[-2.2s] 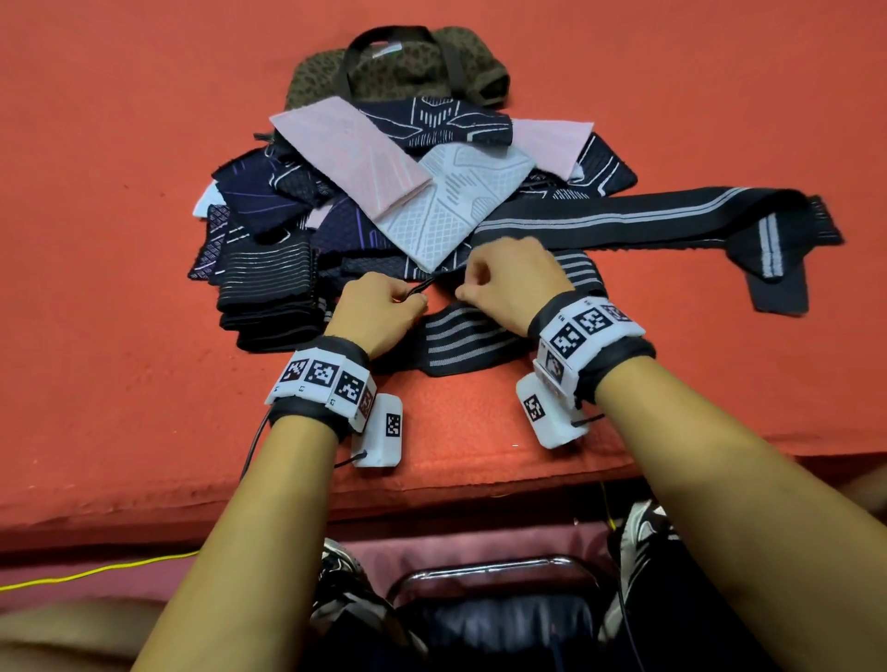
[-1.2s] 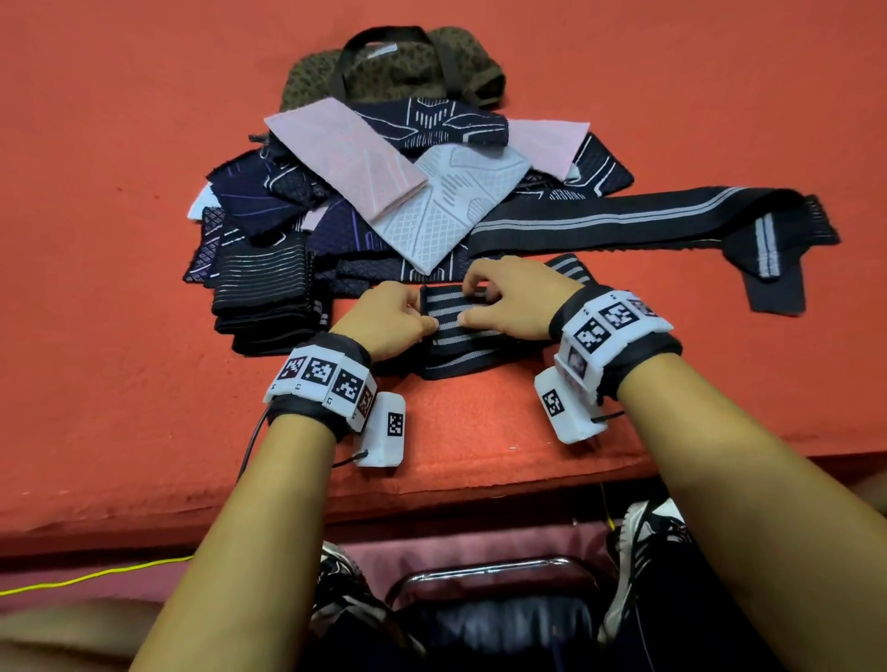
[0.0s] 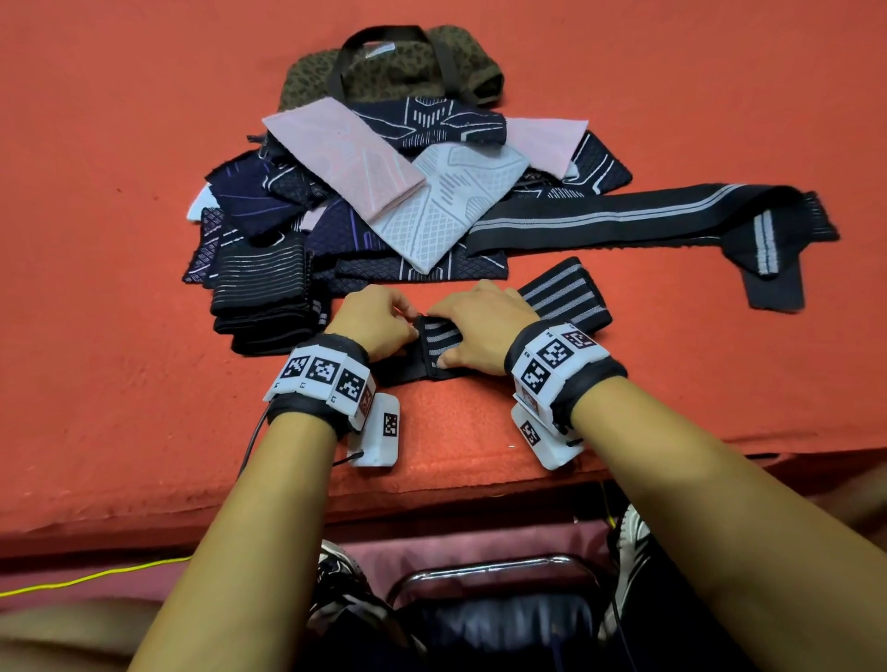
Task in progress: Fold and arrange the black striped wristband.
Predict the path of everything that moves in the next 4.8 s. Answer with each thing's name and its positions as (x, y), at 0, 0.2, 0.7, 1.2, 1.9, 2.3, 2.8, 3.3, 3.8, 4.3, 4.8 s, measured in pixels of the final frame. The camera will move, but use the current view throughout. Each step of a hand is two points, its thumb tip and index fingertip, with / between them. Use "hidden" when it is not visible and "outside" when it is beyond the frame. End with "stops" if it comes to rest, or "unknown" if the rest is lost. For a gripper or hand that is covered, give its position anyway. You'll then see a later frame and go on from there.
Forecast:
black wristband with four grey stripes: (492, 326) (492, 327) (490, 328) (494, 320) (486, 325) (493, 323) (496, 320) (504, 324) (509, 318) stops
left hand: (411, 327)/(418, 321) (424, 326)/(420, 322) (426, 322)/(414, 333) (423, 321)/(415, 307) (422, 328)/(434, 302) (424, 325)/(398, 323) (427, 309)/(414, 307) (439, 306)/(450, 315) (462, 329)/(451, 301) (461, 329)/(437, 302) (458, 330)/(436, 305)
right hand: (433, 358)/(428, 317) (430, 354)/(431, 309) (459, 320)/(448, 302) (449, 337)/(432, 317) (507, 316)/(534, 279) (446, 355)/(428, 343) (421, 358)/(422, 317) (453, 319)/(469, 314) (485, 311)/(478, 302) (493, 312)/(468, 299) (476, 318)/(471, 308)

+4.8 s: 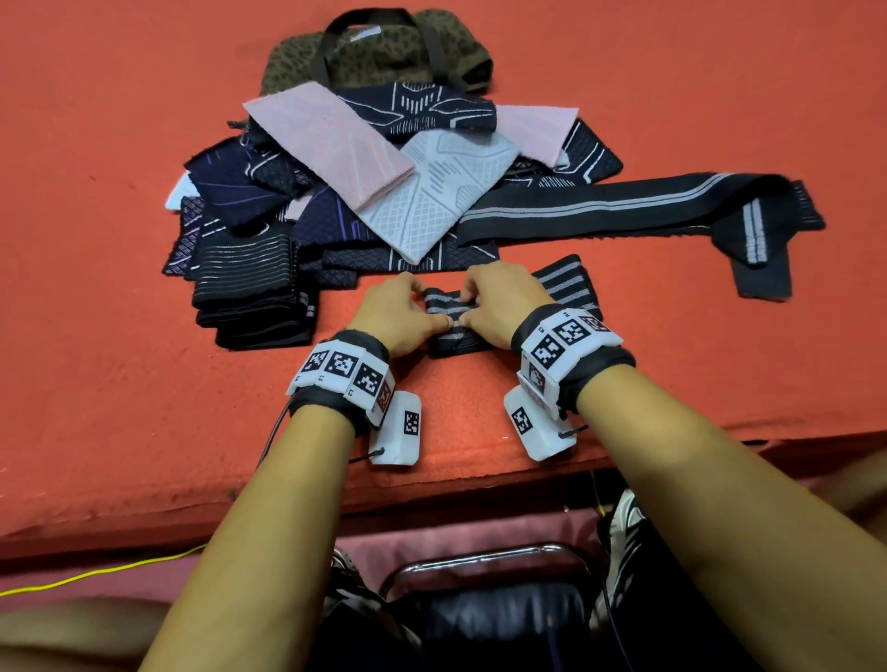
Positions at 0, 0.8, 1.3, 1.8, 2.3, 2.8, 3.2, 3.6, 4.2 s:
black wristband with four grey stripes: (502, 309) (437, 312) (468, 311) (475, 306) (487, 304) (488, 304) (485, 312) (484, 314) (470, 316)
left hand: (449, 322)/(427, 296) (405, 284)/(382, 282) (470, 258)/(444, 288) (444, 310)/(446, 289) (482, 353)/(466, 276) (484, 354)/(463, 284) (475, 358)/(454, 292) (465, 356)/(451, 291) (453, 320)/(428, 291)
right hand: (467, 309)/(462, 299) (452, 324)/(439, 326) (473, 270)/(462, 301) (481, 288)/(499, 294) (510, 292)/(520, 296) (515, 290)/(529, 297) (516, 297)/(527, 308) (511, 299)/(522, 306) (497, 303)/(510, 276)

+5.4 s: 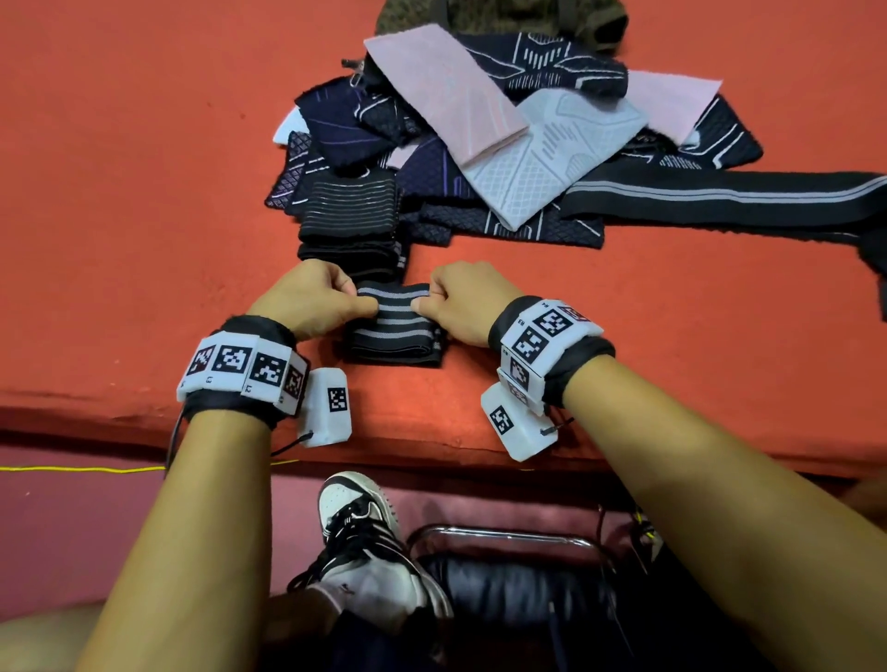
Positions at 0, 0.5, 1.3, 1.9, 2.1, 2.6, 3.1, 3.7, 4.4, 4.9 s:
black wristband with four grey stripes: (392, 321) (357, 315) stops
black wristband with double grey centre stripe: (741, 197) (741, 197) (741, 197) (741, 197) (741, 197) (743, 209) (725, 234) (669, 272) (614, 304) (605, 305)
left hand: (376, 307)/(358, 304) (345, 303)/(327, 297) (385, 282)/(383, 284) (550, 263)/(550, 237) (569, 266)/(569, 229) (558, 274)/(561, 237) (550, 233)/(547, 215) (483, 267)/(504, 239) (459, 270)/(468, 248) (455, 268)/(453, 237)
right hand: (414, 300)/(443, 309) (380, 296)/(404, 302) (420, 290)/(419, 287) (598, 263)/(600, 243) (630, 266)/(629, 238) (623, 258)/(628, 243) (605, 255)/(617, 264) (579, 289)/(573, 246) (582, 287)/(587, 268) (657, 294)/(659, 270)

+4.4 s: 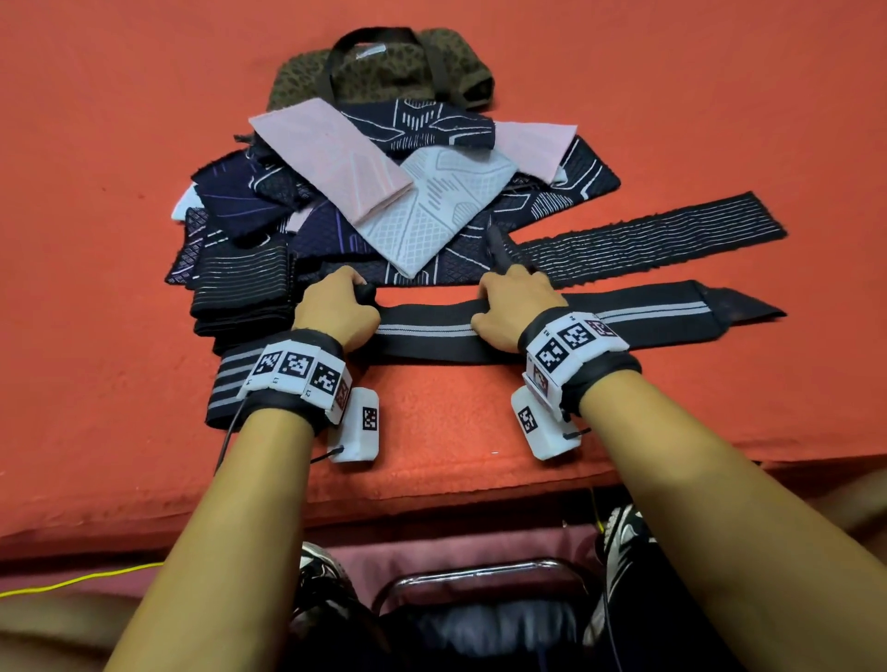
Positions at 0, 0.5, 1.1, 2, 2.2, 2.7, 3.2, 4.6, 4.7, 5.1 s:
black wristband with double grey centre stripe: (527, 324) (520, 325) (526, 324) (526, 317) (507, 322) (487, 304) (486, 305) (461, 329) stops
left hand: (362, 316)/(370, 294) (359, 315)/(356, 285) (488, 345)/(495, 315) (491, 352)/(499, 314) (489, 353)/(497, 316) (474, 259)/(464, 263) (470, 309)/(456, 278) (411, 324)/(402, 327) (403, 323)/(391, 329) (404, 325)/(394, 329)
right hand: (479, 316)/(485, 297) (546, 313)/(548, 290) (597, 312)/(626, 275) (591, 298)/(582, 275) (536, 296)/(514, 277) (462, 386)/(449, 394) (464, 396)/(451, 409) (508, 296)/(512, 294) (505, 304)/(504, 301) (530, 312)/(505, 297)

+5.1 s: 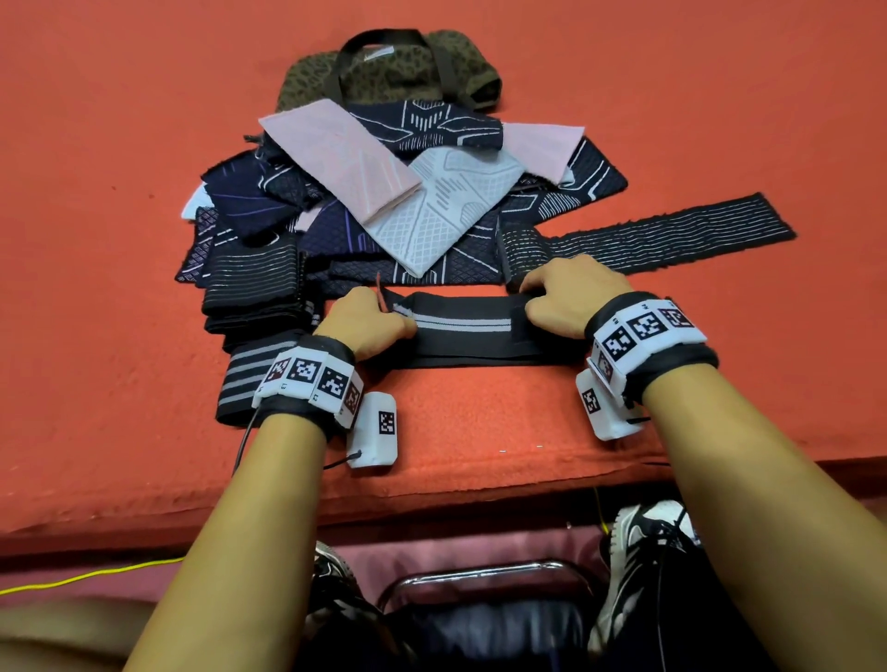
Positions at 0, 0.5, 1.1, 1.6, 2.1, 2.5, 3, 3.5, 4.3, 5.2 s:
black wristband with double grey centre stripe: (460, 328) (453, 329) (441, 330) (442, 331) (440, 332) (444, 331) (467, 311) (447, 302) (424, 288) (460, 316)
left hand: (412, 323)/(402, 328) (402, 330)/(391, 330) (392, 324)/(378, 309) (401, 329)/(377, 310) (395, 325)/(387, 321) (400, 328)/(384, 313) (364, 227)/(397, 255) (419, 293)/(418, 284) (409, 244)/(419, 243) (462, 352)/(472, 287)
right hand: (538, 312)/(513, 296) (501, 309)/(480, 297) (436, 350)/(404, 329) (431, 361)/(399, 327) (424, 354)/(411, 331) (423, 359)/(412, 319) (432, 296)/(443, 306) (443, 265)/(452, 287) (477, 244)/(480, 269) (507, 291)/(524, 293)

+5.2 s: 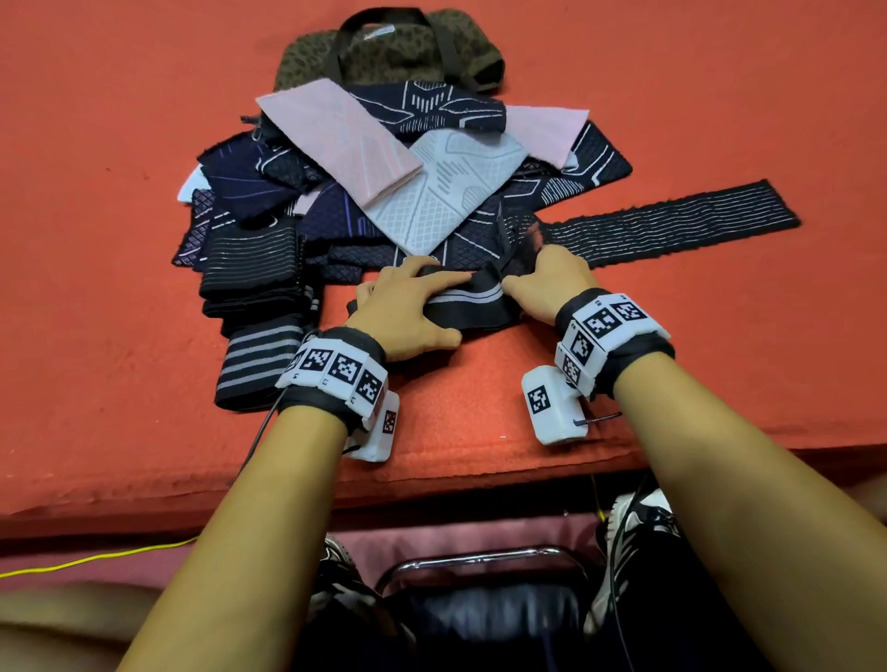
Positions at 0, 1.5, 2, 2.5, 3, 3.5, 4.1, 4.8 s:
black wristband with double grey centre stripe: (460, 302) (494, 313) (494, 313) (498, 314) (495, 316) (498, 313) (485, 313) (439, 320)
left hand: (462, 338)/(473, 273) (467, 323)/(477, 303) (483, 320)/(505, 287) (494, 315)/(501, 289) (497, 329)/(510, 300) (489, 324)/(501, 310) (464, 294)/(496, 295) (428, 289)/(425, 279)
right hand: (508, 278)/(526, 280) (551, 299)/(555, 277) (489, 336)/(524, 306) (512, 305)/(532, 291) (509, 291)/(529, 286) (518, 317)/(566, 270) (496, 316)/(514, 272) (431, 308)/(458, 297)

